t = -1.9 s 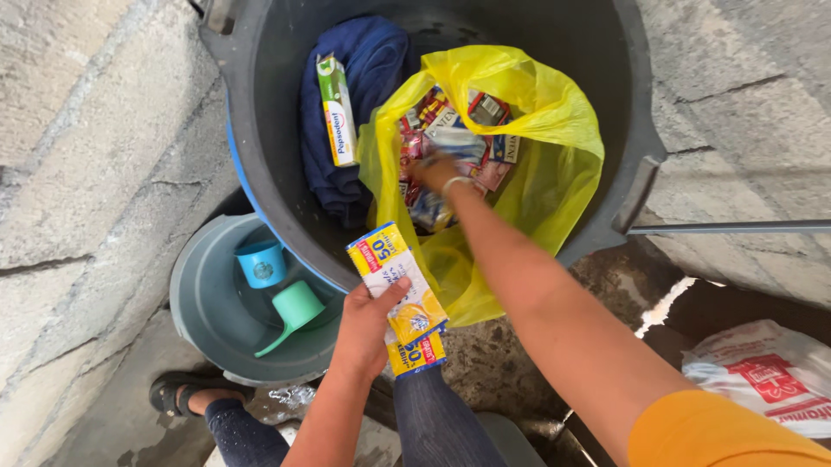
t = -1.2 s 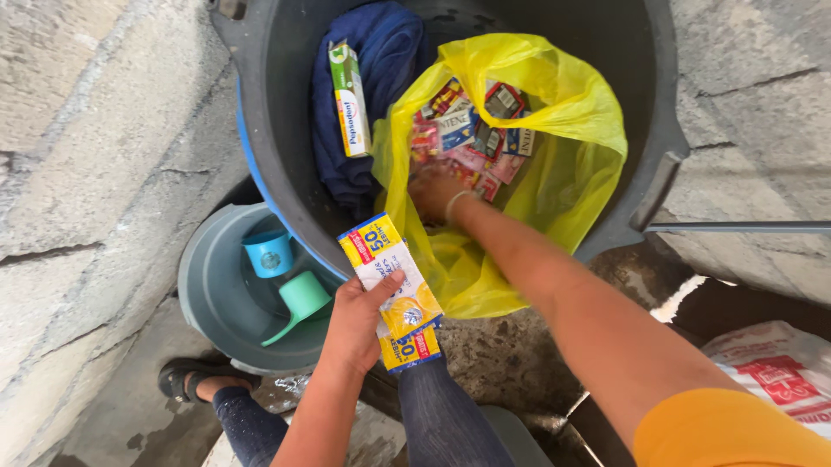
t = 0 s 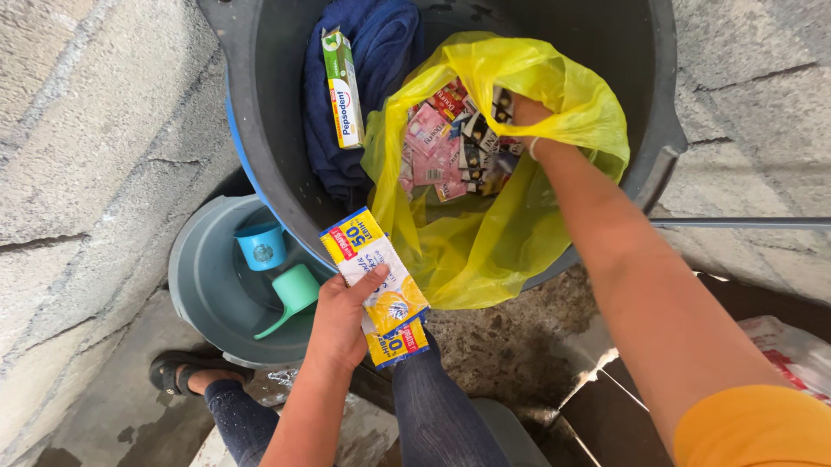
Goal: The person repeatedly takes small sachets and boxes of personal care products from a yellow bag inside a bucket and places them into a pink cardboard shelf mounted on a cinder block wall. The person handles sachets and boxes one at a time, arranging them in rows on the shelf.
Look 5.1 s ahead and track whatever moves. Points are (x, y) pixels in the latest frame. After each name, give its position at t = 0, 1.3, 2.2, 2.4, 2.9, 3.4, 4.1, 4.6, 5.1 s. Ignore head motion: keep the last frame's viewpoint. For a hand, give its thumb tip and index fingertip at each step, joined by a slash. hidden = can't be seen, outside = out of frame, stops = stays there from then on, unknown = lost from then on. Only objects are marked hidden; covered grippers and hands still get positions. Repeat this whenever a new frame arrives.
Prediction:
yellow and white shampoo sachet: hidden (483, 184) (265, 327) (265, 330) (124, 324) hidden hidden hidden hidden
yellow and white shampoo sachet: (374, 270) (340, 291) (135, 444) outside outside outside outside outside hidden
yellow and white shampoo sachet: (397, 341) (371, 357) outside outside outside outside outside outside outside
left hand: (382, 270)/(384, 260) (349, 287)/(351, 274) (186, 417)/(186, 378) (164, 447)/(171, 397) outside outside outside outside unknown
right hand: (504, 108)/(500, 84) (522, 162)/(495, 154) (255, 340)/(226, 308) (232, 355)/(216, 333) (97, 347)/(82, 329) unknown

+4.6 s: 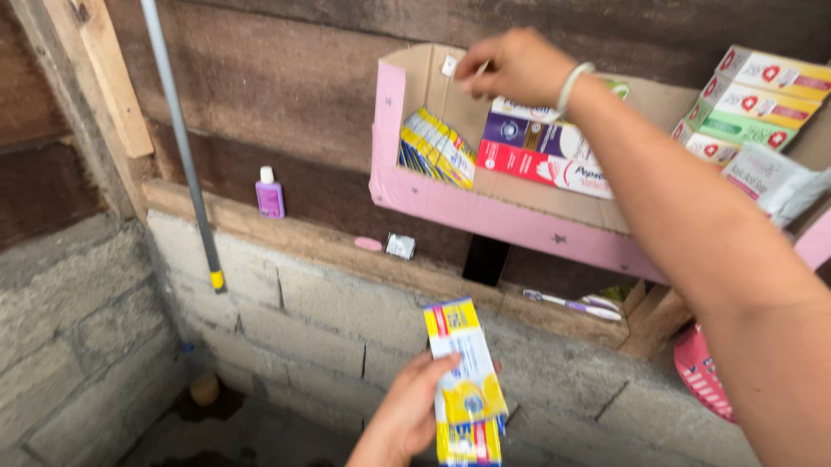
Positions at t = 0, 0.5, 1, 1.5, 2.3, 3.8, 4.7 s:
yellow and white shampoo sachet: (464, 361) (470, 323) (487, 345) (450, 127) (450, 166) (445, 161) hidden
yellow and white shampoo sachet: (469, 441) (487, 412) (485, 429) (403, 394) (407, 371) (421, 300) (459, 168)
yellow and white shampoo sachet: hidden hidden hidden (385, 312) (397, 309) (456, 359) (409, 331)
left hand: (455, 359)/(472, 349) (463, 324)/(469, 312) (471, 326)/(480, 324) (401, 334)/(417, 338) (409, 329)/(423, 337) (423, 298)/(432, 287) (400, 309)/(406, 304)
right hand: (468, 88)/(462, 78) (476, 281)/(471, 253) (475, 318)/(442, 307) (469, 93)/(468, 87) (453, 138)/(449, 139) (436, 278)/(430, 273) (459, 154)/(452, 152)

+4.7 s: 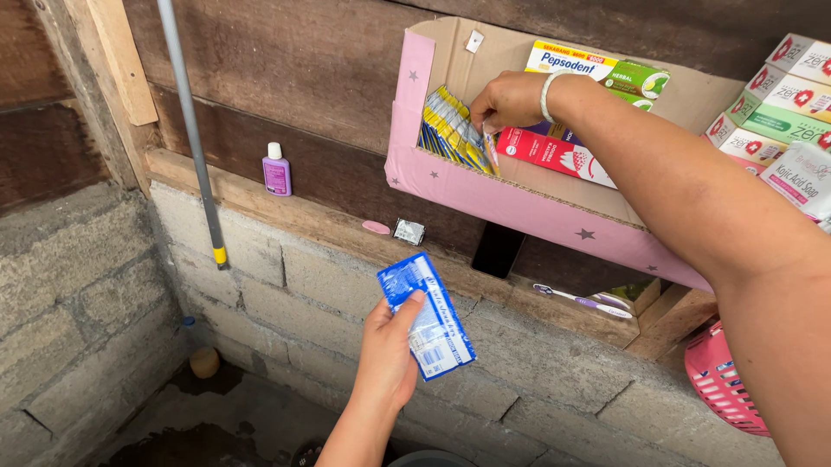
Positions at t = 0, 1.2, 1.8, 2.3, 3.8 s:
yellow and white shampoo sachet: (490, 147) (508, 155) (508, 155) hidden hidden
yellow and white shampoo sachet: (426, 315) (407, 317) (449, 290) (484, 149) (494, 145)
left hand: (418, 292)/(424, 288) (438, 297)/(451, 329) (429, 292)/(433, 278) (452, 184)/(446, 159) (394, 245)/(406, 244)
right hand: (489, 131)/(481, 129) (423, 298)/(424, 284) (455, 241)/(452, 252) (508, 125)/(492, 116) (482, 127)/(480, 94)

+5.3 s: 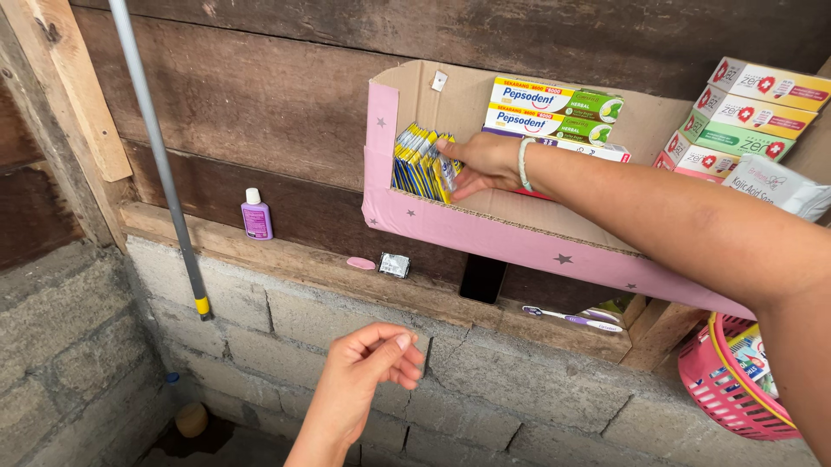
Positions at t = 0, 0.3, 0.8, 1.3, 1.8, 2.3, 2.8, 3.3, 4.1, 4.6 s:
left hand: (401, 337)/(415, 342) (405, 347)/(426, 363) (519, 427)/(534, 433) outside outside outside outside outside outside outside
right hand: (439, 144)/(449, 168) (474, 38)/(469, 54) outside outside outside outside outside outside outside outside

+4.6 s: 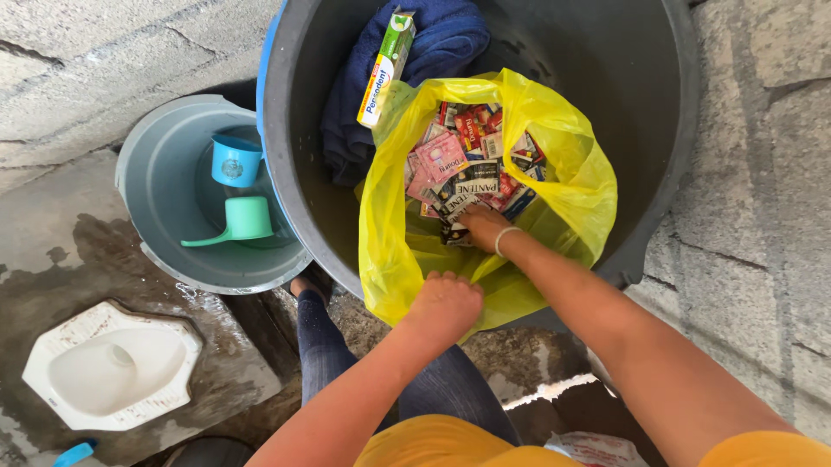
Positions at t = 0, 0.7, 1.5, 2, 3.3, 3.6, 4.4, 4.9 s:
bunch of black and white Pantene sachets: (470, 195) (461, 195) (449, 224) (461, 227) (495, 205) (474, 227) (83, 215) outside
yellow plastic bag: (486, 198) (479, 202) (479, 201) (480, 202) (479, 217) (327, 397) stops
left hand: (463, 305)/(463, 300) (454, 306)/(456, 298) (452, 305)/(454, 298) (451, 305)/(454, 300) (445, 271)/(448, 260) (444, 224)/(444, 187) (44, 276)/(29, 194) outside
right hand: (466, 235)/(460, 223) (477, 223)/(467, 210) (449, 234)/(443, 212) (463, 234)/(467, 210) (505, 212)/(497, 184) (489, 236)/(480, 189) (164, 187)/(161, 91) outside

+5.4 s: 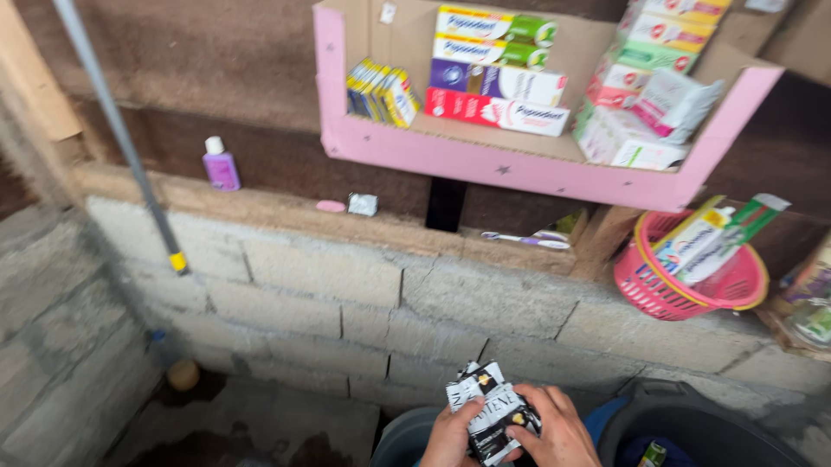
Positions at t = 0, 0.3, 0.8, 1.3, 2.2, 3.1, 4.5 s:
bunch of black and white Pantene sachets: (492, 411) (505, 431) (512, 440) (506, 400) (505, 391) (506, 403) (487, 369)
left hand: (480, 396)/(492, 388) (493, 425)/(498, 418) (503, 434)/(506, 422) (486, 395)/(483, 375) (501, 393)/(501, 372) (490, 393)/(493, 375) (462, 363)/(462, 340)
right hand: (514, 430)/(518, 384) (524, 454)/(533, 416) (540, 456)/(557, 438) (565, 429)/(570, 416) (542, 403)/(551, 401) (538, 428)/(537, 408) (525, 396)/(522, 387)

